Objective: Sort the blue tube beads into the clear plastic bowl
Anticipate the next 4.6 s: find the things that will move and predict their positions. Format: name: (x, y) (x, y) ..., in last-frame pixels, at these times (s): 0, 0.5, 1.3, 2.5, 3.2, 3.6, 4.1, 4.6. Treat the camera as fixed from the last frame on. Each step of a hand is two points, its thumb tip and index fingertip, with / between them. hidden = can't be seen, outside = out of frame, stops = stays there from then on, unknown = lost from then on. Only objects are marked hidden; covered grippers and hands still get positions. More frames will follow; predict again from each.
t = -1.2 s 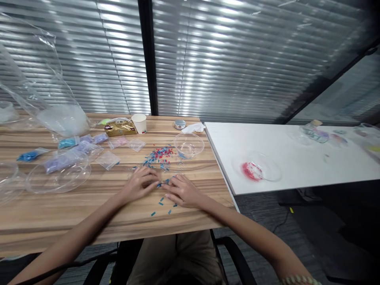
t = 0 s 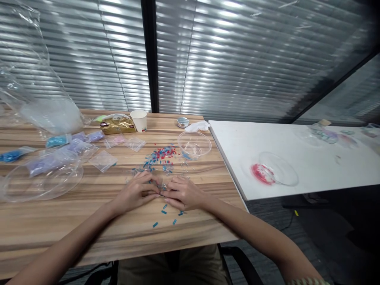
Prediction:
left hand: (158, 195)/(160, 195) (153, 186)/(156, 186) (156, 193)/(158, 193) (159, 202)/(165, 201) (164, 213)/(172, 213) (165, 223)/(173, 219) (165, 227)/(176, 216) (163, 214)/(175, 192)
right hand: (164, 201)/(163, 196) (165, 205)/(162, 198) (165, 197)/(164, 193) (174, 189)/(170, 188) (178, 181)/(173, 179) (206, 200)/(197, 193) (187, 229)/(178, 210) (190, 199)/(183, 190)

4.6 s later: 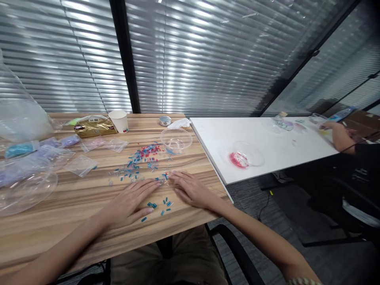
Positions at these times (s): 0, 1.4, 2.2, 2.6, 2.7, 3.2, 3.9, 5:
left hand: (151, 209)/(160, 186) (148, 206)/(158, 187) (148, 200)/(157, 181) (148, 198)/(155, 181) (148, 198)/(155, 181) (148, 196)/(155, 179) (148, 197)/(154, 180) (148, 197)/(155, 183)
right hand: (176, 190)/(168, 183) (170, 212)/(162, 205) (160, 193)/(156, 184) (160, 192)/(155, 182) stops

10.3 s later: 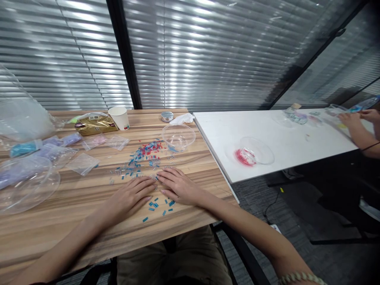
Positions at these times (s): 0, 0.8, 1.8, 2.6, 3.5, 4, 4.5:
left hand: (148, 198)/(157, 188) (148, 197)/(157, 190) (143, 189)/(149, 180) (150, 200)/(159, 195) (143, 194)/(155, 182) (143, 191)/(153, 178) (145, 198)/(157, 184)
right hand: (161, 192)/(156, 180) (165, 188)/(158, 183) (171, 178)/(164, 176) (163, 188)/(156, 180) (162, 193)/(153, 183) (163, 191)/(152, 178) (167, 185)/(155, 175)

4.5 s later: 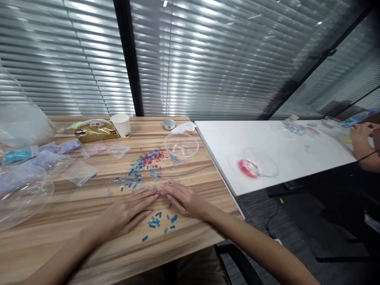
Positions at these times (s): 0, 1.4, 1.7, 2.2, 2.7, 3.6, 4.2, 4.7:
left hand: (146, 212)/(159, 198) (151, 222)/(166, 203) (152, 224)/(168, 206) (148, 209)/(157, 189) (150, 225)/(168, 211) (154, 201)/(160, 182) (151, 208)/(160, 189) (151, 204)/(160, 188)
right hand: (170, 199)/(158, 187) (176, 205)/(166, 201) (176, 204)/(165, 200) (177, 205)/(164, 205) (177, 186)/(169, 182) (177, 192)/(169, 188) (179, 196)/(169, 192) (179, 202)/(170, 198)

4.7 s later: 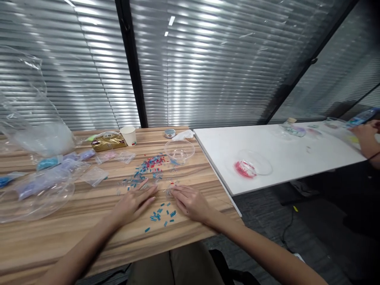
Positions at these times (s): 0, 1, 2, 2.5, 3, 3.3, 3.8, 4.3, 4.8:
small clear plastic bowl: (180, 151) (180, 151) (180, 151) (180, 151) (180, 151) (180, 151) (181, 154) (209, 240) outside
bunch of blue tube beads: (160, 216) (160, 216) (168, 216) (171, 219) (165, 221) (160, 217) (168, 223) (167, 221) outside
left hand: (152, 200)/(161, 187) (156, 213)/(167, 196) (165, 227)/(174, 205) (167, 227)/(178, 210) (169, 227)/(180, 219) (153, 231)/(158, 202) (168, 241)/(172, 210) (168, 237)/(171, 208) (183, 235)/(187, 214)
right hand: (177, 199)/(169, 195) (185, 201)/(173, 191) (181, 218)/(170, 207) (179, 216)/(175, 218) (184, 216)/(182, 218) (191, 184)/(187, 179) (188, 162)/(186, 164) (237, 281)/outside outside

